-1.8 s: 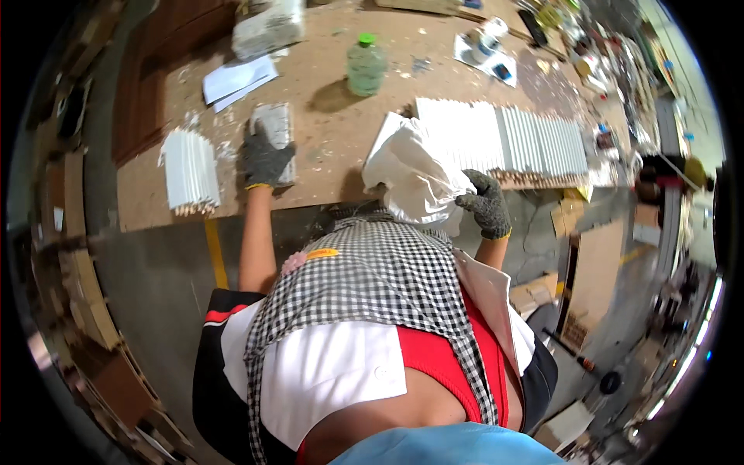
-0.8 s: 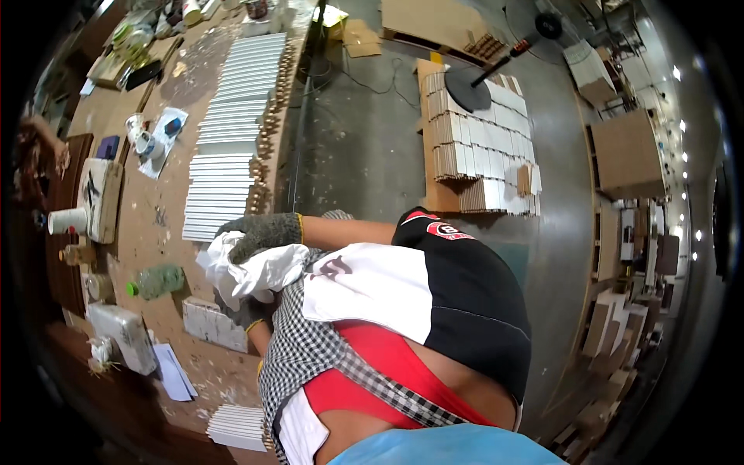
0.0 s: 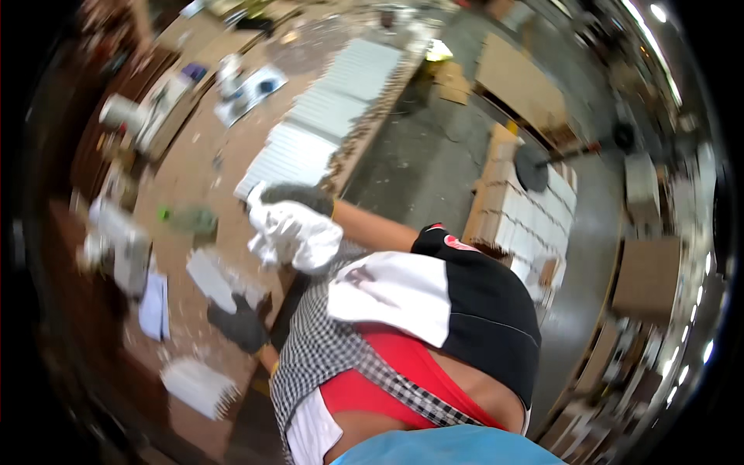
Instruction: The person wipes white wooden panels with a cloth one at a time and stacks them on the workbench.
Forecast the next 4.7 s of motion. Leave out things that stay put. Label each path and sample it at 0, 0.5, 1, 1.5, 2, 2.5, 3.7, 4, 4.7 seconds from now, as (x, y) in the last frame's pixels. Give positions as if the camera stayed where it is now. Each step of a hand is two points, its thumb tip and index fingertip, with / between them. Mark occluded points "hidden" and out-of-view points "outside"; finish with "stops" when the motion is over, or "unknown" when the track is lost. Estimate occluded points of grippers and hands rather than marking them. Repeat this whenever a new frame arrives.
white cloth: (295, 235) (236, 265) (225, 241) (232, 243) (222, 250) (243, 305) (222, 288) (227, 242) (316, 262)
white wooden panel: (212, 280) (221, 293) (223, 298) (224, 300) (218, 306) (234, 316) (227, 301) (203, 341) (179, 391)
left hand: (234, 294)/(212, 299) (266, 298)/(232, 307) (264, 293)/(239, 300) (262, 294)/(237, 304) (252, 300)/(232, 311) (242, 317)/(246, 305) (262, 284)/(229, 302) (242, 327)/(214, 347) (195, 375)/(178, 389)
right hand: (274, 205)/(261, 203) (203, 255)/(204, 243) (230, 282)/(223, 279) (227, 272)/(217, 271) (193, 245)/(195, 237) (237, 304)/(224, 303) (228, 285)/(210, 279) (206, 223)/(206, 218) (316, 252)/(300, 252)

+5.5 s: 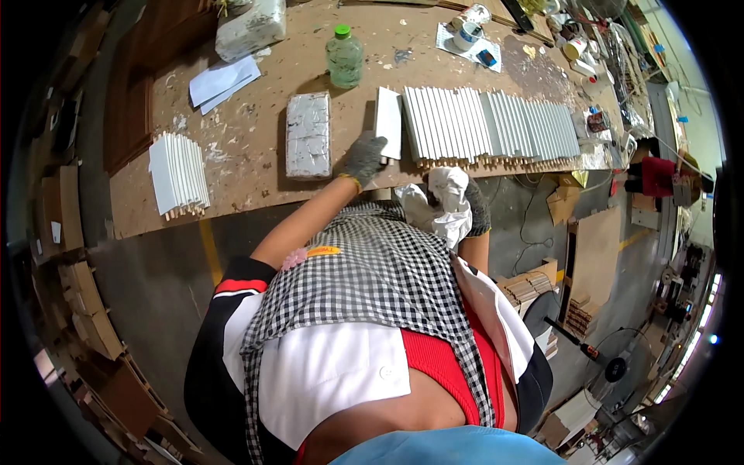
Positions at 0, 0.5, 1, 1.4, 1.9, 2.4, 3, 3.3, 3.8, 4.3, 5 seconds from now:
white cloth: (439, 205) (318, 156) (343, 140) (353, 145) (371, 131) (356, 128) stops
white wooden panel: (388, 122) (311, 130) (303, 128) (307, 130) (306, 129) (298, 137) (298, 136) (304, 132) stops
small blue scraper: (486, 58) (486, 58) (486, 58) (486, 58) (486, 58) (490, 65) (302, 160) (307, 159) (308, 159) (309, 162) (316, 160)
left hand: (384, 148)/(378, 144) (312, 174)/(311, 154) (284, 159)/(292, 154) (296, 157)/(296, 151) (295, 159)/(294, 150) (278, 161)/(279, 154) (286, 157)/(287, 152) (295, 152)/(294, 146) stops
right hand: (431, 192)/(425, 179) (309, 158)/(300, 142) (304, 177)/(289, 158) (330, 198)/(312, 187) (385, 111)/(382, 103) (486, 68)/(494, 65) (322, 173)/(312, 148) (328, 170)/(319, 147) (329, 161)/(318, 146) (336, 160)/(317, 154) (341, 159)/(323, 148)

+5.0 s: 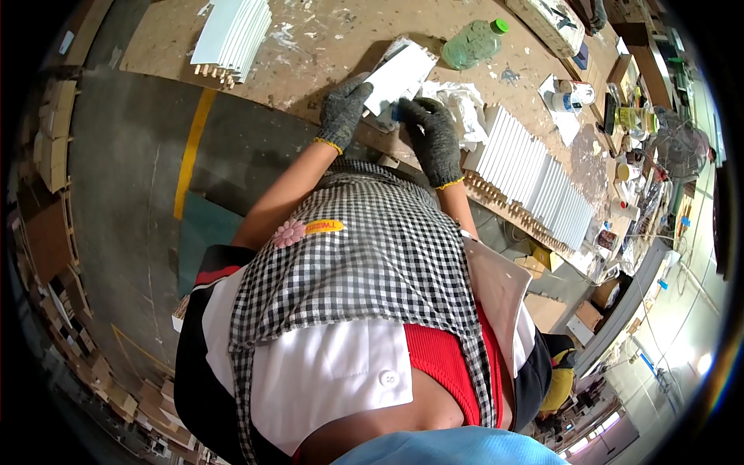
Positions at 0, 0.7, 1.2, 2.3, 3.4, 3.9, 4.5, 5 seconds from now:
white cloth: (462, 112) (462, 112) (462, 112) (462, 112) (455, 117) (411, 88) (409, 103) (488, 38)
white wooden panel: (395, 78) (395, 75) (393, 78) (399, 88) (398, 83) (409, 68) (411, 71) (403, 83)
small blue scraper: (394, 113) (381, 109) (408, 95) (435, 61) (566, 132) stops
left hand: (371, 87)/(368, 79) (370, 86)/(366, 77) (368, 87)/(364, 78) (376, 118)/(364, 82) (387, 127)/(354, 85) (385, 117)/(367, 78) (381, 119)/(362, 75) (388, 118)/(368, 75)
right hand: (409, 124)/(400, 104) (404, 120)/(393, 101) (421, 110)/(415, 89) (449, 68)/(442, 52) (468, 108)/(470, 95) (375, 117)/(375, 100) (377, 112)/(379, 94) (488, 30)/(500, 13)

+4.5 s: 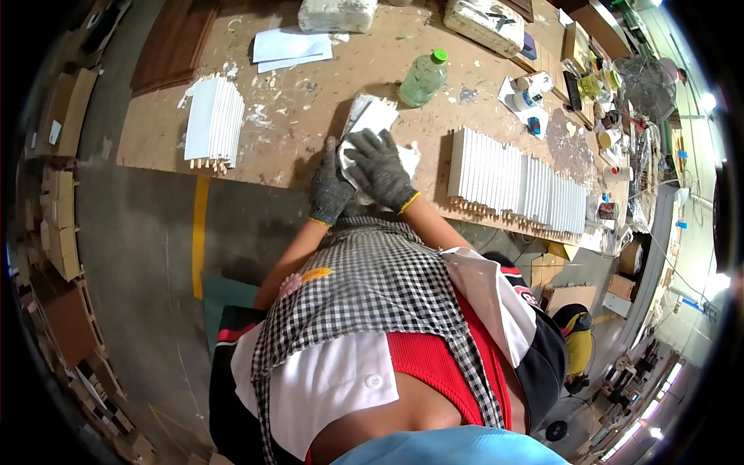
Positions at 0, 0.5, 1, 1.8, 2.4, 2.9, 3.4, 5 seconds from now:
white cloth: (374, 157) (409, 82) (481, 114) (437, 103) (332, 149) (364, 191) (335, 187) (515, 241)
white wooden panel: (372, 123) (365, 139) (365, 139) (360, 137) (346, 150) (381, 135) (356, 125) (191, 121)
green plastic bottle: (423, 79) (412, 89) (482, 68) (470, 78) (460, 87) stops
left hand: (359, 174)/(332, 140) (364, 172)/(336, 139) (366, 171)/(338, 138) (360, 174)/(326, 140) (369, 169)/(331, 138) (388, 162)/(365, 126) (351, 136)/(354, 128) (441, 184)/(431, 174)
right hand: (352, 170)/(350, 154) (425, 64)/(431, 44) (505, 90)/(497, 79) (458, 84)/(471, 65) (377, 149)/(378, 139) (421, 131)/(405, 129) (375, 138)/(383, 145) (530, 239)/(533, 230)

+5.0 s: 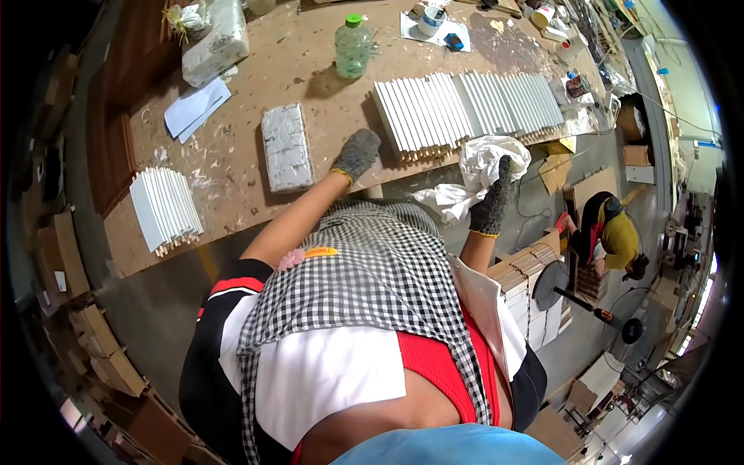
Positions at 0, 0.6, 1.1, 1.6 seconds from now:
white cloth: (482, 172) (456, 156) (268, 171) (279, 127)
white wooden panel: (387, 117) (373, 120) (295, 136) (287, 163)
left hand: (388, 149)/(375, 144) (371, 144)/(365, 140) (291, 187)/(289, 169) (263, 181)/(280, 168)
right hand: (504, 160)/(505, 149) (466, 158)/(481, 138) (285, 191)/(280, 169) (283, 131)/(287, 114)

